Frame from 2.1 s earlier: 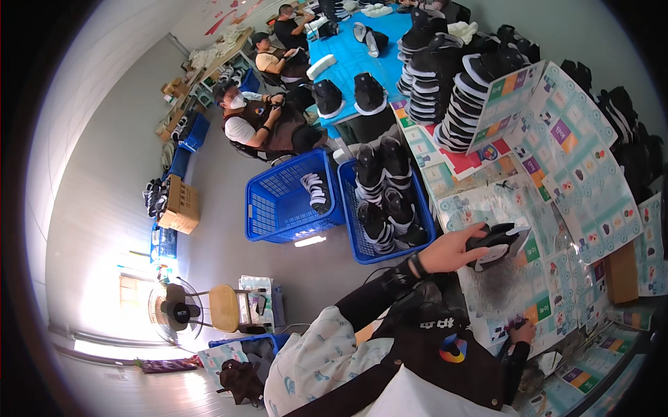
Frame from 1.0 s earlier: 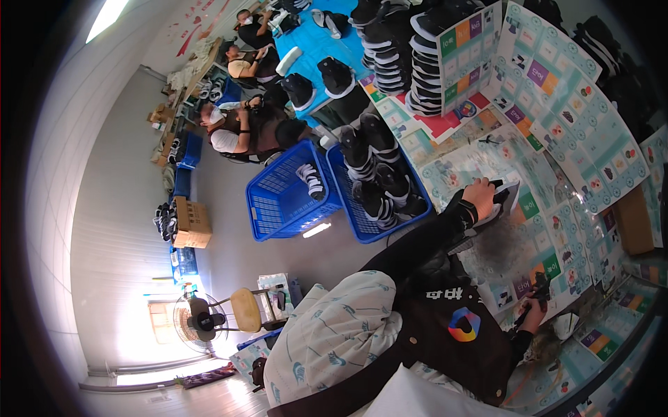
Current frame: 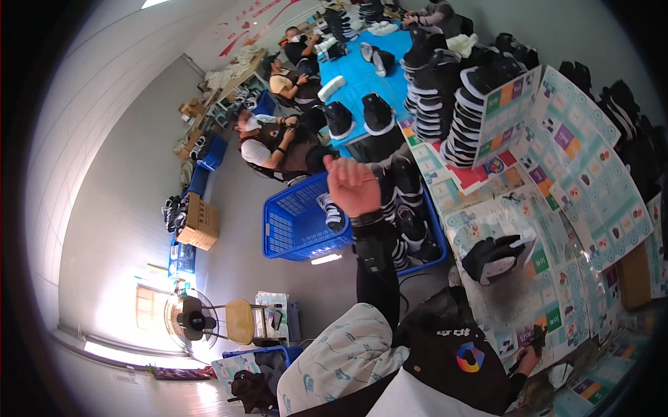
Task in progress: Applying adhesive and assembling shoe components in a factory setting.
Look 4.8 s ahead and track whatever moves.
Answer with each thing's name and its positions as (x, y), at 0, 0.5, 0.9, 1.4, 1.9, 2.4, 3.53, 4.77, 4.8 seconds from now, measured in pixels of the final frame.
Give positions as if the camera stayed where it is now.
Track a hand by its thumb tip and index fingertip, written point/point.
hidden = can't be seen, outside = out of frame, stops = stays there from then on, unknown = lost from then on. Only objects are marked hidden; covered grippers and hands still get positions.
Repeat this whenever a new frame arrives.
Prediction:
black and red glue spray gun: (536, 340) (537, 326) (538, 332) (527, 331) (504, 295) (507, 293) (508, 290) (514, 314) (514, 313)
left hand: (331, 163)/(329, 155) (321, 175)/(313, 160) (333, 172)/(328, 156) (487, 226)/(482, 229) (507, 244)/(504, 239) (467, 225)/(470, 221) (489, 227)/(492, 237) (491, 237)/(492, 247) (490, 237)/(491, 248)
right hand: (527, 345)/(532, 338) (526, 334)/(531, 325) (529, 338)/(533, 331) (520, 331)/(525, 327) (503, 299)/(507, 291) (504, 297)/(508, 288) (506, 295)/(510, 286) (511, 321)/(517, 312) (511, 320)/(516, 311)

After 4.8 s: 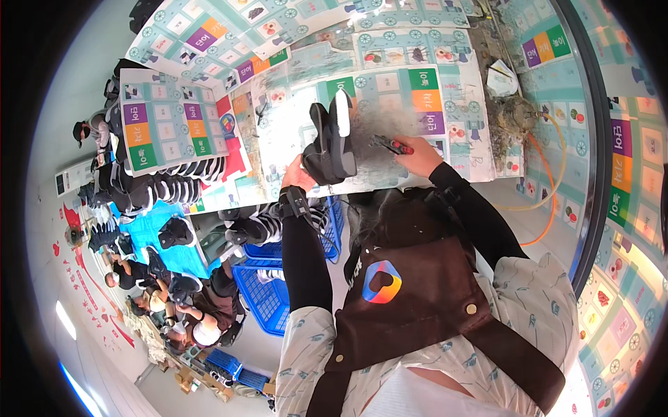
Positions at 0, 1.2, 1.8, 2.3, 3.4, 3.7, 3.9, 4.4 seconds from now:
black shoe upper with white lining: (330, 143) (337, 150) (334, 141) (339, 152) (343, 153) (342, 153) (343, 153) (346, 148)
black and red glue spray gun: (394, 145) (386, 148) (403, 146) (406, 148) (393, 161) (394, 161) (393, 161) (406, 152)
left hand: (300, 150)/(314, 148) (316, 151)/(333, 151) (313, 156)/(313, 152) (308, 148)/(311, 146) (311, 147)/(309, 150) (311, 148)/(310, 150) (310, 148)/(309, 150) (307, 143)/(308, 136)
right hand: (401, 153)/(393, 140) (395, 154)/(385, 140) (406, 154)/(400, 141) (413, 156)/(407, 142) (396, 168)/(390, 159) (398, 166)/(391, 155) (394, 169)/(388, 157) (406, 167)/(399, 158)

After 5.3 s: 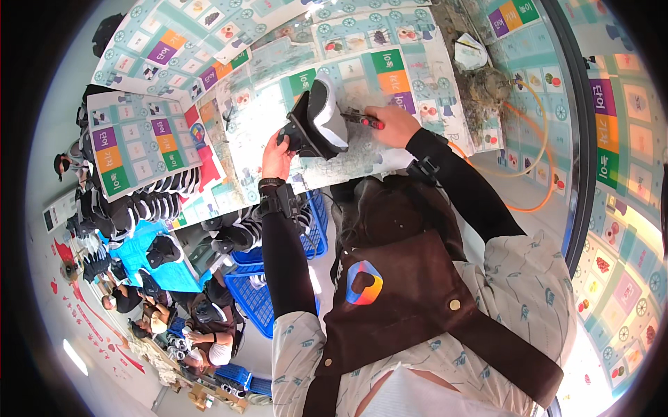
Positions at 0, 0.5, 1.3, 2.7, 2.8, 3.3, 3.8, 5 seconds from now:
black shoe upper with white lining: (317, 120) (335, 113) (304, 148) (304, 160) (304, 162) (305, 162) (306, 161) (316, 135)
black and red glue spray gun: (364, 119) (379, 134) (349, 137) (347, 145) (344, 152) (349, 156) (352, 154) (395, 123)
left hand: (286, 135)/(286, 124) (297, 97)/(298, 106) (271, 122)/(274, 128) (276, 153)/(276, 157) (276, 157)/(275, 159) (277, 156)/(276, 159) (278, 152)/(276, 156) (327, 107)/(318, 106)
right hand: (375, 123)/(371, 119) (390, 138)/(381, 130) (357, 141)/(351, 134) (355, 152)/(345, 144) (354, 156)/(343, 148) (358, 163)/(346, 153) (362, 158)/(351, 149) (410, 139)/(399, 122)

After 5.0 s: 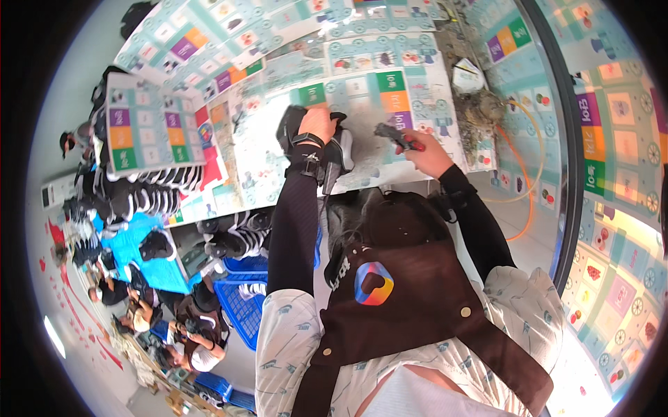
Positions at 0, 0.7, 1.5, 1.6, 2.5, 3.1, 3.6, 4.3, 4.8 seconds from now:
black shoe upper with white lining: (319, 144) (325, 142) (301, 102) (303, 103) (301, 128) (295, 132) (312, 151) (302, 156) (302, 172)
black and red glue spray gun: (394, 136) (371, 159) (376, 140) (373, 139) (364, 139) (371, 139) (407, 135) stops
left hand: (332, 118)/(324, 116) (341, 116)/(335, 111) (324, 104)/(322, 96) (332, 104)/(329, 95) (315, 151)/(312, 138) (309, 153)/(303, 144) (277, 179)/(271, 168) (272, 188)/(263, 175) (267, 197)/(260, 184)
right hand: (407, 151)/(398, 135) (381, 163)/(377, 157) (383, 149)/(378, 139) (380, 146)/(375, 137) (370, 153)/(364, 141) (377, 150)/(376, 144) (355, 141)/(360, 126) (349, 150)/(347, 126) (331, 164)/(340, 132)

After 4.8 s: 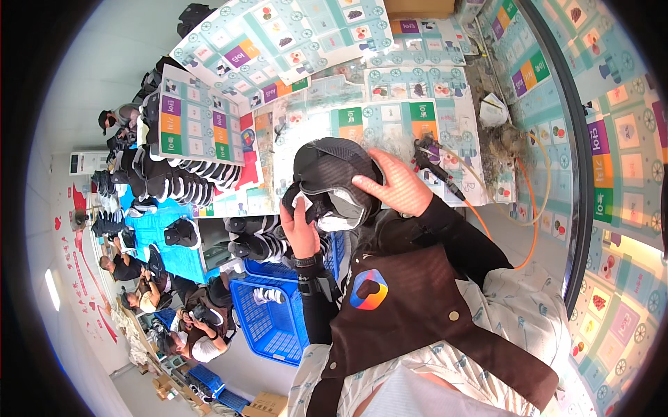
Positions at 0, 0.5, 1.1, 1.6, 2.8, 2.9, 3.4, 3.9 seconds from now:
black shoe upper with white lining: (334, 181) (345, 192) (342, 175) (331, 168) (338, 152) stops
left hand: (300, 199)/(295, 187) (300, 209)/(301, 198) (304, 193)/(307, 185) (301, 171)/(305, 172) (317, 153)/(318, 154) (314, 153)/(315, 150) (312, 146)/(316, 139) (308, 150)/(310, 143)
right hand: (360, 176)/(371, 150) (368, 152)/(373, 160) (370, 175)/(378, 173) (431, 163)/(435, 151) (419, 168)/(420, 162) (423, 164)/(423, 157) (432, 181)/(428, 169) (435, 183)/(431, 172)

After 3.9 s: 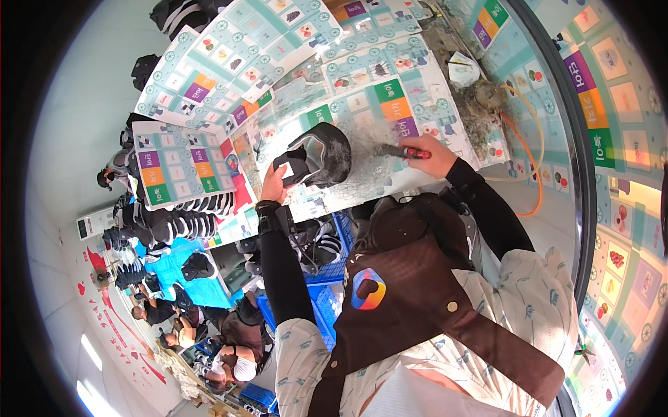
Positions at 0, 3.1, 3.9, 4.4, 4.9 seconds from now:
black shoe upper with white lining: (319, 156) (198, 269) stops
black and red glue spray gun: (402, 151) (396, 133) stops
black shoe upper with white lining: (261, 264) (261, 264) (261, 263) (242, 272) (283, 226)
left hand: (284, 162)/(285, 154) (220, 279)/(218, 277) (259, 268)/(259, 268) (245, 286)/(240, 284) (270, 242)/(264, 235)
right hand: (412, 163)/(406, 153) (355, 163)/(348, 154) (333, 181)/(327, 175) (311, 185)/(305, 179) (263, 202)/(262, 193)

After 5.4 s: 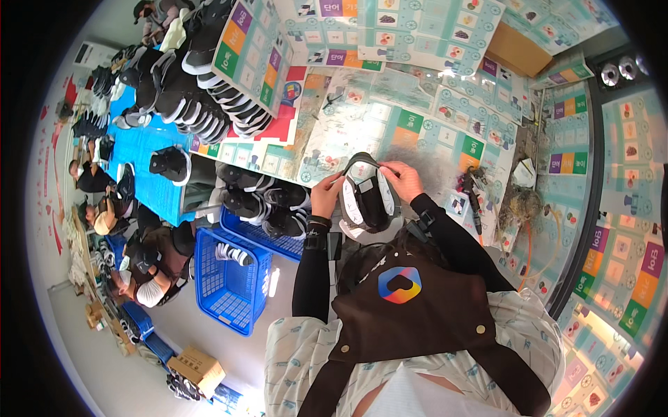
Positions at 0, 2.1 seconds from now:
black shoe upper with white lining: (367, 198) (383, 163)
left hand: (343, 177)/(341, 173) (360, 146)/(362, 146)
right hand: (381, 168)/(382, 161) (460, 190)/(471, 178)

